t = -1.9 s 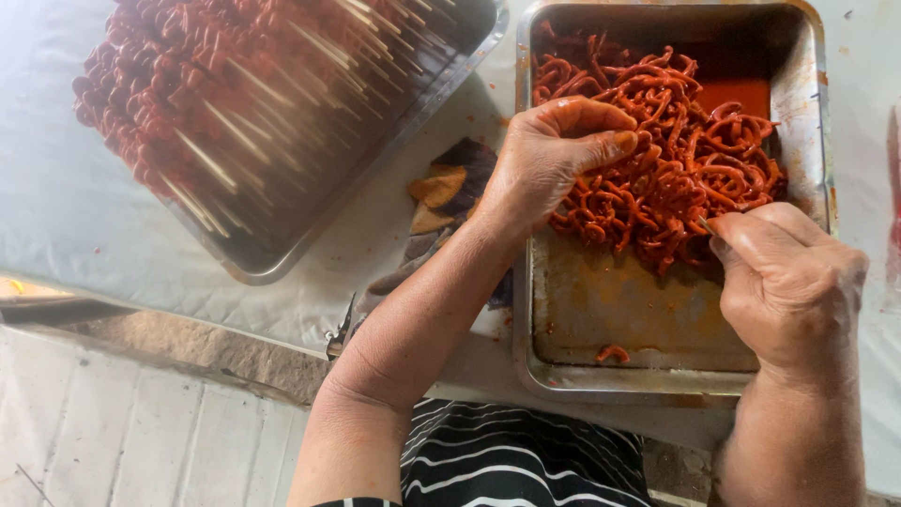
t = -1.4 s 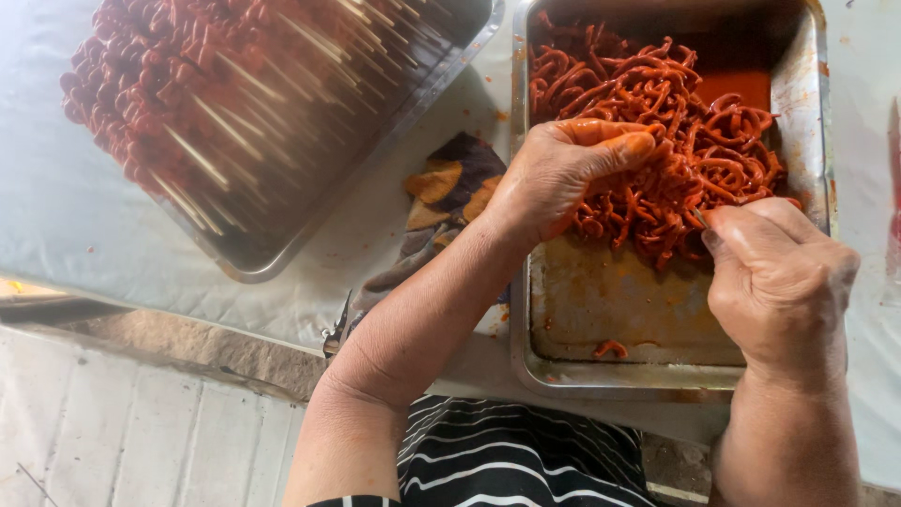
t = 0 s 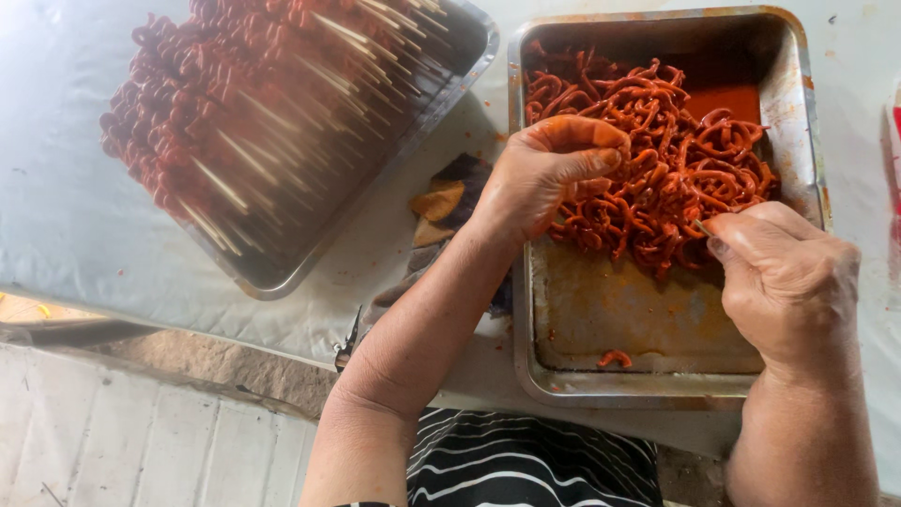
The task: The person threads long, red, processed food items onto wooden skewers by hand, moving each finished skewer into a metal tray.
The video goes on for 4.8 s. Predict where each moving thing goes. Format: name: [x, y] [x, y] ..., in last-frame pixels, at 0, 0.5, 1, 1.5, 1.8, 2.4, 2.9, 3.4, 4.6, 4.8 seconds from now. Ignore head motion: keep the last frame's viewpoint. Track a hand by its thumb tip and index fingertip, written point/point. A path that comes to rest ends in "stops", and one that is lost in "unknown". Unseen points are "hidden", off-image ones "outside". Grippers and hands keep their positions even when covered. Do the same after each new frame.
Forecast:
left hand: [609, 152]/[614, 129] [614, 147]/[627, 109] [598, 133]/[600, 110] [618, 141]/[619, 123] [641, 161]/[643, 136] [643, 174]/[641, 134] [626, 147]/[644, 126] [620, 139]/[625, 138] [598, 132]/[610, 125] [598, 134]/[610, 128]

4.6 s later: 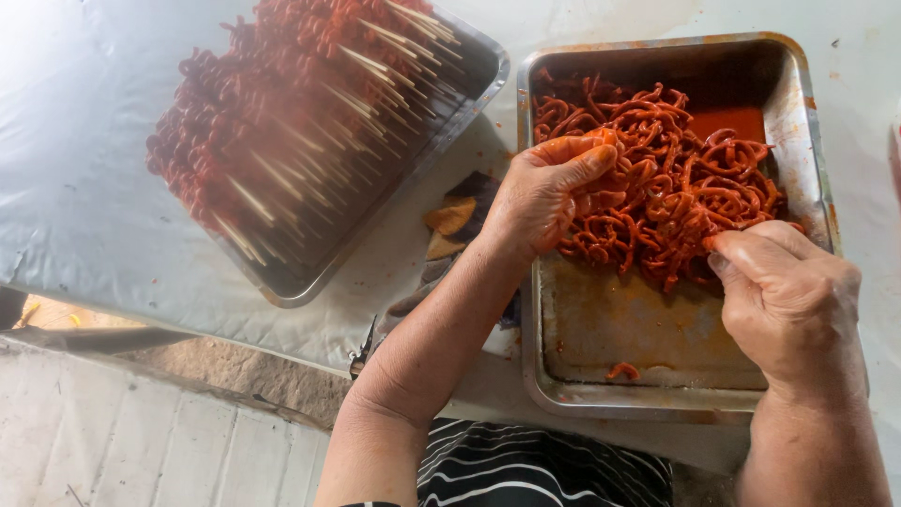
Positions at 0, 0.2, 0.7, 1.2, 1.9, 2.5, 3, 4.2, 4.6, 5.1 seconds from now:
left hand: [598, 149]/[610, 143] [598, 151]/[610, 146] [616, 160]/[620, 144] [596, 153]/[602, 136] [610, 161]/[609, 145] [602, 153]/[614, 160] [595, 151]/[602, 130] [613, 170]/[624, 139] [616, 174]/[626, 148] [624, 175]/[636, 142]

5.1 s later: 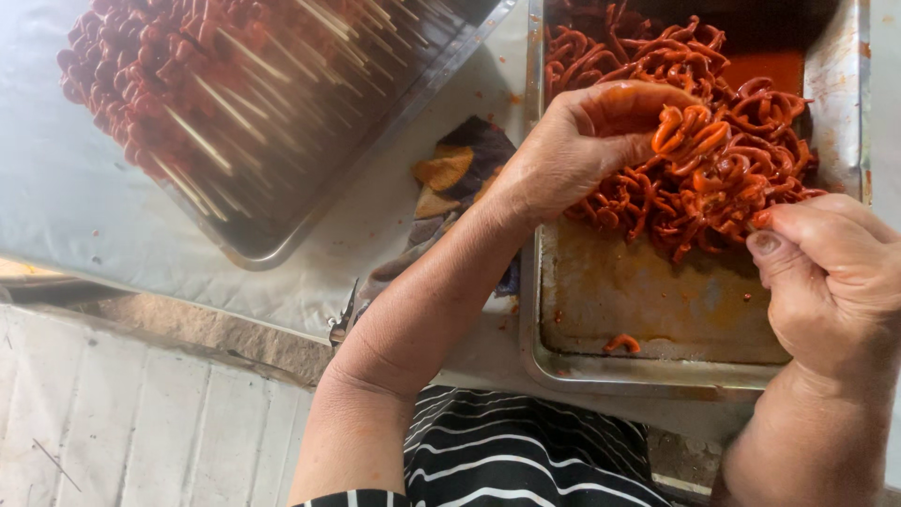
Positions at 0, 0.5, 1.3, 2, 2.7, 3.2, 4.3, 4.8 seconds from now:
wooden skewer with red food strips: [715, 166] [702, 164] [704, 166] [707, 159] [705, 172] [700, 169] [721, 140] [722, 146]
left hand: [664, 135]/[682, 94] [631, 102]/[635, 73] [662, 130]/[668, 99] [636, 100]/[651, 126] [630, 104]/[642, 78] [652, 124]/[661, 98] [725, 156]/[724, 99] [719, 160]/[730, 121]
right hand: [762, 231]/[767, 234] [763, 229]/[763, 226] [757, 229]/[756, 226] [755, 226]/[758, 223] [755, 222]/[758, 226] [765, 227]/[757, 226] [792, 214]/[781, 200] [763, 226]/[778, 216]

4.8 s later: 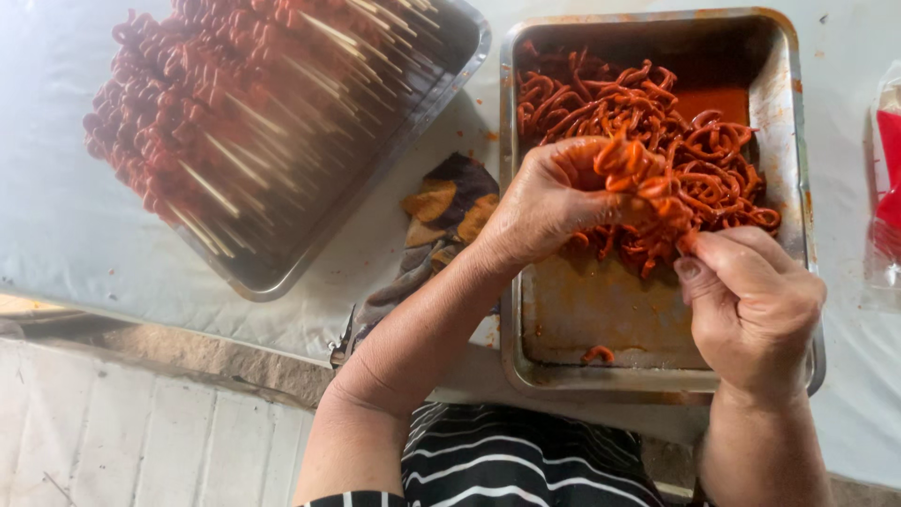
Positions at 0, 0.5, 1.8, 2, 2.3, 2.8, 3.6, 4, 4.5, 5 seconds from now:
left hand: [645, 201]/[653, 168] [648, 203]/[650, 166] [642, 186]/[658, 168] [601, 153]/[626, 134] [608, 152]/[634, 140] [604, 142]/[609, 107] [564, 114]/[569, 97] [576, 122]/[574, 102] [600, 128]/[602, 108] [582, 122]/[599, 100]
right hand: [685, 253]/[694, 245] [707, 242]/[706, 241] [690, 240]/[696, 242] [693, 235]/[701, 244] [693, 240]/[698, 246] [702, 238]/[706, 240] [703, 245]/[695, 244] [701, 238]/[693, 242] stops

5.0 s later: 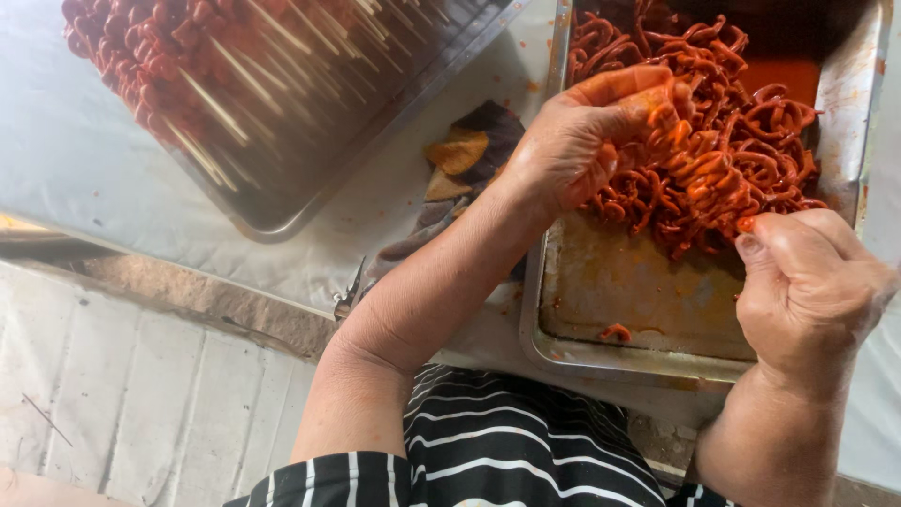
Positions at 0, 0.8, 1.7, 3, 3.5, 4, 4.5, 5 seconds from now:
left hand: [642, 95]/[662, 74] [650, 97]/[661, 58] [648, 108]/[658, 88] [630, 92]/[654, 93] [643, 97]/[659, 93] [650, 116]/[665, 80] [624, 81]/[633, 56] [627, 87]/[633, 62]

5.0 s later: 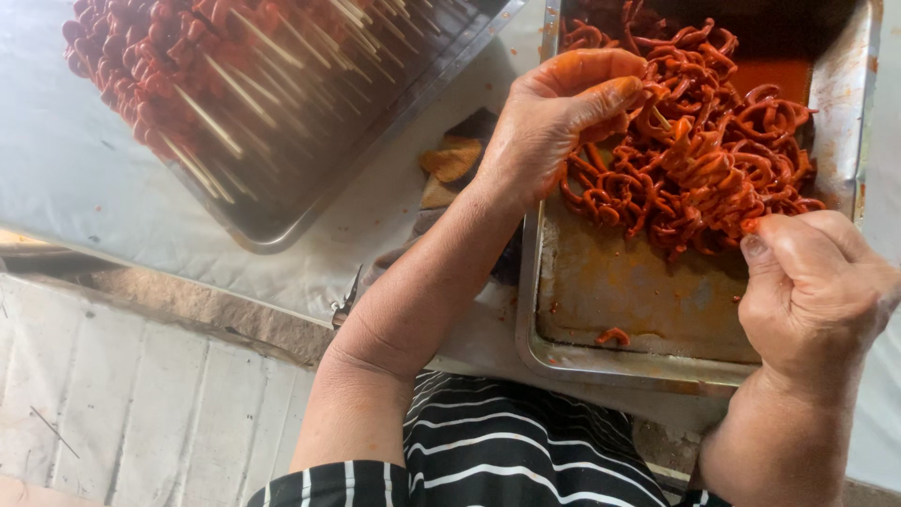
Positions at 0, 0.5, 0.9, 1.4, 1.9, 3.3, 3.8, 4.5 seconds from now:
left hand: [624, 90]/[630, 65] [635, 97]/[642, 79] [653, 114]/[662, 101] [632, 94]/[644, 70] [630, 99]/[636, 78] [632, 93]/[636, 69] [656, 126]/[660, 67] [629, 87]/[654, 80]

